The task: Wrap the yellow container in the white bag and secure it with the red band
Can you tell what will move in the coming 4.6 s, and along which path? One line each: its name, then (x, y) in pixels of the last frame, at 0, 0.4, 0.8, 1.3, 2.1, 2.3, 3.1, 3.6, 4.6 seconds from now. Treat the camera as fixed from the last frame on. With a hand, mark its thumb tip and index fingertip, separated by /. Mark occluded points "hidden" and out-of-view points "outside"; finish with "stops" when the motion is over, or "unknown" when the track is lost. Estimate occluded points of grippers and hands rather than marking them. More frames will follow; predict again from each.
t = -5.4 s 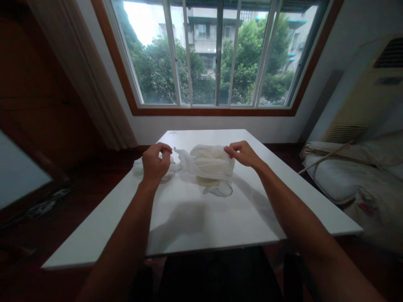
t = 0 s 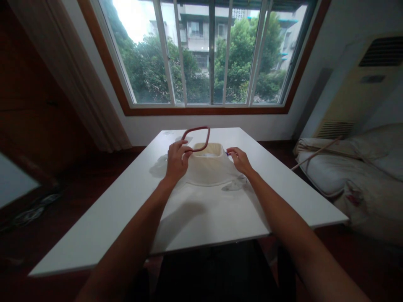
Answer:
red rectangular band: (196, 139) (208, 148) (206, 147) (208, 149) (204, 150) (206, 150) (208, 151) (206, 151) (211, 146)
left hand: (190, 151)/(190, 150) (203, 156)/(205, 154) (198, 154)/(197, 148) (196, 156)/(194, 153) (187, 151)/(187, 149) (192, 153)/(191, 148) (195, 155)/(197, 150) (197, 151)/(197, 149) (197, 146)/(200, 139)
right hand: (231, 153)/(226, 151) (226, 152)/(221, 142) (222, 153)/(217, 145) (226, 151)/(218, 146) (220, 155)/(218, 152) (222, 152)/(217, 148) (223, 151)/(219, 152) (219, 152)/(215, 147) (214, 157)/(223, 134)

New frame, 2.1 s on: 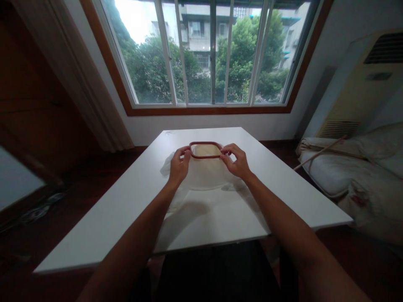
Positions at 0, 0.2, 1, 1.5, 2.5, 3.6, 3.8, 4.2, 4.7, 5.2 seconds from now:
red rectangular band: (206, 150) (208, 150) (210, 151) (208, 151) (212, 147) (215, 136) (214, 141) (212, 150) (211, 151) (212, 154)
left hand: (189, 151)/(189, 149) (194, 153)/(193, 148) (197, 155)/(199, 150) (199, 151)/(199, 149) (198, 146)/(201, 139) (223, 152)/(223, 146) (212, 153)/(215, 154) (209, 152)/(210, 152) (203, 140)/(207, 141) (205, 148)/(207, 147)
right hand: (222, 155)/(220, 152) (224, 152)/(219, 147) (225, 151)/(221, 152) (221, 151)/(217, 146) (216, 157)/(225, 133) (234, 141)/(236, 139) (232, 141)/(233, 142) (227, 147)/(223, 148) (228, 147)/(225, 150) (225, 150)/(220, 149)

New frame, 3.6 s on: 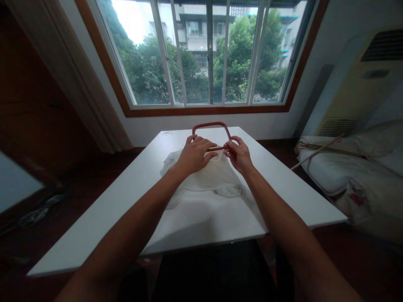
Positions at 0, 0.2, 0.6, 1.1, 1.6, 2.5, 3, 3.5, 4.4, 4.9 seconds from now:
yellow plastic container: (208, 164) (208, 164) (208, 164) (208, 164) (208, 167) (167, 143) (144, 159) (152, 156) stops
translucent white plastic bag: (208, 176) (208, 176) (208, 176) (208, 176) (207, 178) (183, 153) (163, 163) (163, 160) (154, 158) (154, 158)
red rectangular band: (211, 137) (210, 142) (208, 151) (207, 152) (208, 155) (161, 125) (139, 147) (147, 142) stops
small purple object: hidden hidden hidden hidden hidden (220, 155) (220, 155) (220, 155) (221, 154) (204, 166)
left hand: (217, 152)/(218, 147) (207, 154)/(210, 154) (203, 153)/(205, 152) (198, 140)/(202, 142) (200, 148)/(203, 148) (174, 145)/(140, 128) (152, 155)/(116, 152) (160, 155)/(136, 148) (190, 160)/(184, 156) (195, 167)/(194, 166)
right hand: (228, 141)/(231, 139) (226, 142)/(228, 142) (222, 148)/(218, 149) (223, 148)/(220, 151) (220, 150)/(215, 150) (232, 146)/(223, 143) (221, 154)/(217, 154) (219, 158)/(215, 158) (217, 162)/(220, 157) (207, 177)/(205, 171)

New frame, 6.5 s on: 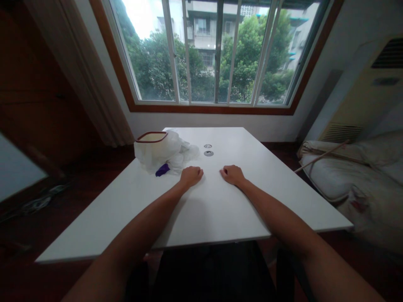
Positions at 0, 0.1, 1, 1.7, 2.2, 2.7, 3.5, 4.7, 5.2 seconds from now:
yellow plastic container: (156, 151) (156, 151) (156, 151) (156, 149) (171, 117) (211, 143) (220, 157) (216, 158) (216, 157)
translucent white plastic bag: (162, 154) (162, 154) (162, 154) (167, 151) (181, 130) (215, 156) (218, 170) stops
red rectangular band: (152, 137) (152, 137) (152, 137) (152, 135) (170, 113) (211, 140) (223, 153) stops
left hand: (202, 170)/(199, 174) (202, 171)/(199, 175) (188, 152)/(188, 152) (161, 141)/(159, 141) (176, 132)/(175, 131) (209, 157)/(209, 158) (219, 171)/(210, 148) (214, 172)/(202, 147) (214, 171)/(203, 146)
right hand: (221, 170)/(224, 173) (221, 170)/(225, 173) (219, 169)/(224, 174) (222, 166)/(227, 172) (223, 165)/(227, 170) (232, 152)/(232, 147) (233, 153)/(232, 158) (228, 159)/(225, 162) (222, 166)/(220, 167)

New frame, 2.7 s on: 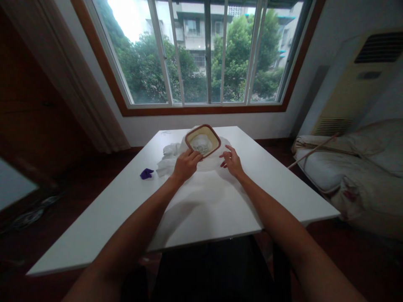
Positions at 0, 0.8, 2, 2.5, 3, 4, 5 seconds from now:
yellow plastic container: (203, 144) (211, 158) (207, 159) (208, 159) (207, 158) (197, 156) (198, 159)
translucent white plastic bag: (207, 157) (211, 170) (211, 170) (210, 168) (209, 167) (206, 162) (206, 164)
red rectangular band: (203, 142) (214, 153) (211, 153) (211, 153) (214, 150) (250, 158) (253, 161)
left hand: (201, 159)/(202, 159) (212, 172)/(201, 149) (208, 173)/(194, 149) (208, 172)/(195, 148) (208, 172)/(194, 148) (205, 167)/(183, 148) (203, 172)/(190, 151)
right hand: (224, 152)/(224, 147) (226, 153)/(224, 158) (219, 159)/(218, 162) (214, 167)/(213, 168) (224, 158)/(223, 161) (243, 161)/(246, 163) (221, 156)/(223, 151)

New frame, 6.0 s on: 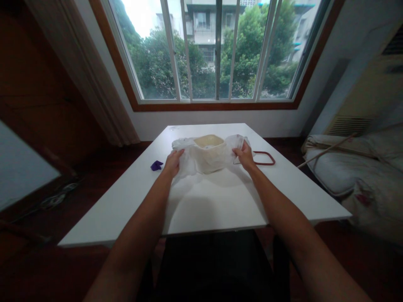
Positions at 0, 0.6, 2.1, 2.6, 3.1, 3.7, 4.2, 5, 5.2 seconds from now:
translucent white plastic bag: (210, 159) (218, 145) (217, 154) (218, 154) (220, 154) (227, 157) (233, 166) (231, 168) (226, 166)
left hand: (186, 150)/(185, 150) (236, 144)/(241, 136) unknown
right hand: (233, 149)/(234, 139) (226, 151)/(232, 139) (218, 157)/(224, 148) (228, 157)/(227, 152) (232, 157)/(230, 157) (252, 147)/(250, 139) (232, 145)/(232, 140) (226, 156)/(228, 143) (223, 163)/(226, 146)

